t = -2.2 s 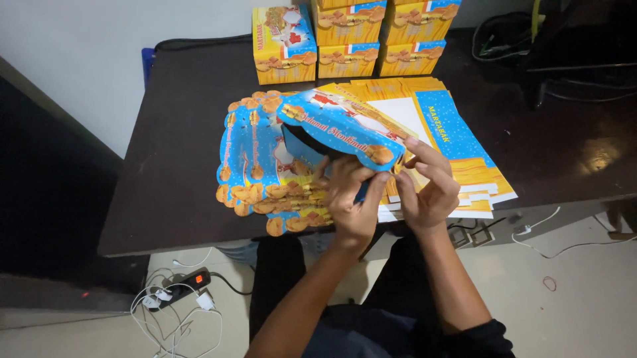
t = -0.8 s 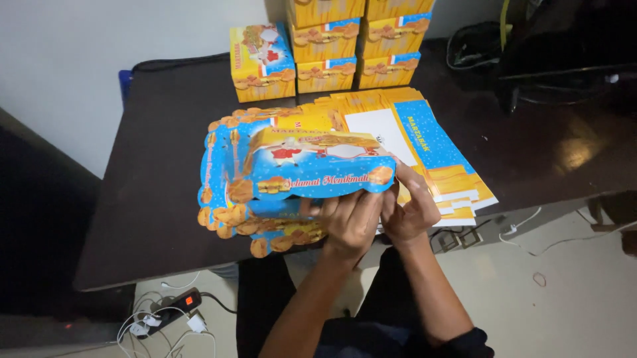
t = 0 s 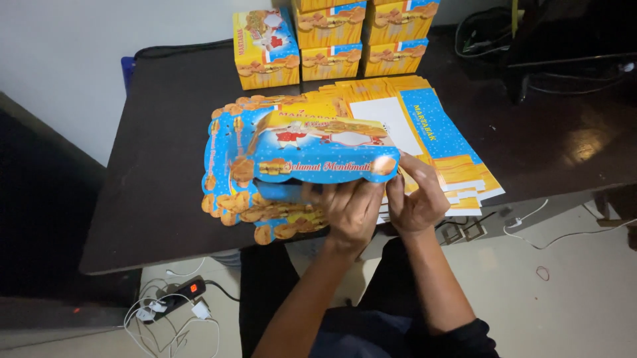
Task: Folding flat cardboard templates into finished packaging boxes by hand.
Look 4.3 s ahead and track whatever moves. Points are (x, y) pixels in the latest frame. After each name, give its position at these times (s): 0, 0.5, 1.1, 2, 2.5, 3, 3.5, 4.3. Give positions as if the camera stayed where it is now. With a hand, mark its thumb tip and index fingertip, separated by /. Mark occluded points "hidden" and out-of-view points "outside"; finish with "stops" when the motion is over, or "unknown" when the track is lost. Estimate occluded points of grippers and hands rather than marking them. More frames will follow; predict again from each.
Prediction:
blue and yellow martabak box: (322, 157) (323, 158) (313, 149) (316, 147) (327, 147) (350, 162) (373, 156) (376, 156)
left hand: (382, 165)/(381, 171) (379, 165)/(378, 177) (373, 154)/(363, 172) (359, 147)/(354, 155) (365, 163)/(381, 160) (331, 191)/(343, 170) (303, 188)/(304, 168) (358, 217)/(356, 162)
right hand: (397, 172)/(418, 173) (396, 171)/(407, 185) (389, 168)/(407, 172) (369, 172)/(388, 158) (385, 162)/(407, 155) (422, 148)/(432, 143) (438, 109)/(442, 108) (412, 101)/(417, 96)

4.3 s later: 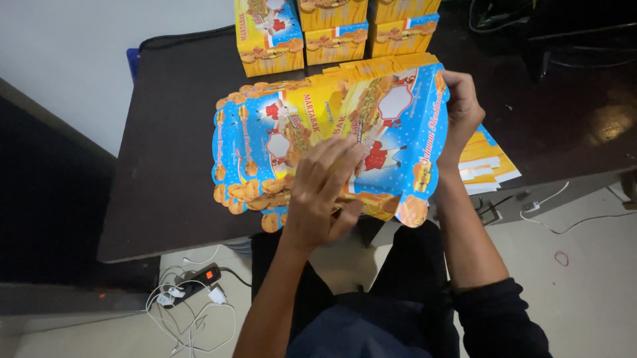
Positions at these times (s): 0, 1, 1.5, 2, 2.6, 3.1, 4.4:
blue and yellow martabak box: (386, 141) (389, 145) (401, 134) (359, 144) (343, 132) (353, 137) (366, 124)
left hand: (367, 205)/(364, 148) (360, 204)/(373, 172) (393, 214)/(409, 179) (442, 182)/(446, 141) (434, 146)/(422, 155) (427, 144)/(416, 155) (407, 178)/(415, 186)
right hand: (424, 81)/(430, 76) (450, 238)/(460, 187) (422, 193)/(483, 158) (426, 199)/(469, 157) (426, 165)/(445, 156) (440, 178)/(445, 183) (429, 182)/(433, 186)

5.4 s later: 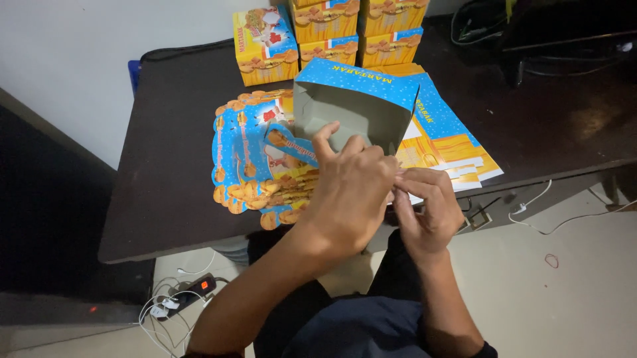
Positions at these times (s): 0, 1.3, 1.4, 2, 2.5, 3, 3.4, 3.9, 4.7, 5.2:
blue and yellow martabak box: (348, 121) (357, 146) (359, 149) (377, 149) (372, 145) (383, 142) (396, 122) (384, 114) (337, 111) (328, 115)
left hand: (384, 195)/(384, 178) (345, 240)/(359, 242) (346, 234)/(355, 244) (345, 219)/(354, 235) (332, 242)/(352, 232) (319, 222)/(350, 207) (369, 152)/(378, 176) (374, 134)/(388, 131) (284, 84)/(276, 61) (271, 91)/(270, 72)
right hand: (394, 179)/(397, 179) (357, 226)/(360, 233) (356, 229)/(360, 233) (360, 225)/(363, 232) (363, 222)/(362, 226) (372, 220)/(363, 205) (419, 180)/(481, 132) (372, 197)/(401, 179) (389, 105)/(391, 66) (373, 110)/(370, 73)

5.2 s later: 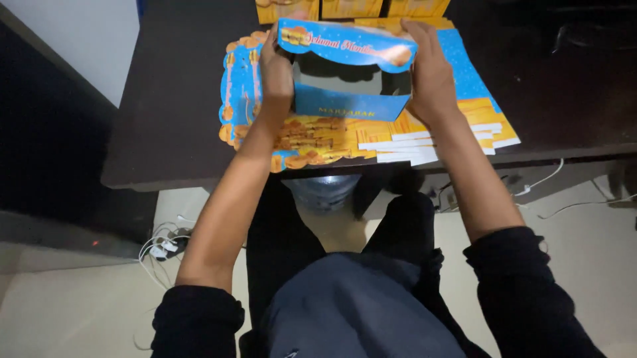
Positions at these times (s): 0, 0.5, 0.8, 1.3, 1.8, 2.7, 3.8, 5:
blue and yellow martabak box: (348, 72) (365, 76) (368, 76) (359, 72) (355, 67) (344, 54) (339, 50) (363, 51)
left hand: (289, 38)/(290, 16) (308, 52)/(318, 25) (330, 76)/(328, 34) (291, 65)/(309, 37) (300, 65)/(320, 37) (312, 67)/(321, 31) (311, 35)/outside (347, 94)/(348, 66)
right hand: (398, 69)/(403, 24) (409, 46)/(408, 37) (409, 50)/(413, 36) (403, 68)/(409, 25) (395, 87)/(398, 37) (387, 84)/(393, 43) (368, 83)/(372, 48) (392, 64)/(399, 35)

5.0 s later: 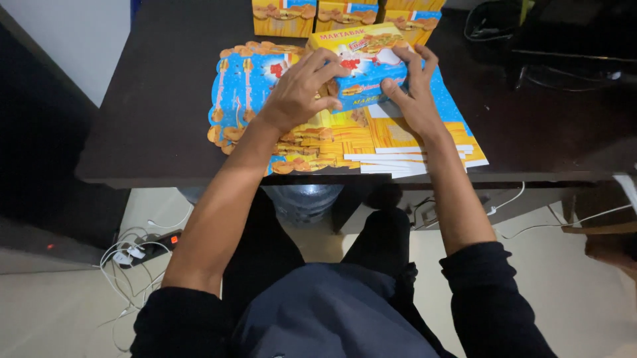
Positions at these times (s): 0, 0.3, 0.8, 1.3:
blue and yellow martabak box: (360, 64) (358, 65) (356, 63) (305, 16)
left hand: (342, 102)/(346, 76) (356, 93)/(343, 74) (357, 92)/(336, 43) (311, 53)/(271, 10)
right hand: (387, 78)/(393, 52) (383, 78)/(389, 52) (383, 81)/(390, 54) (380, 84)/(418, 36)

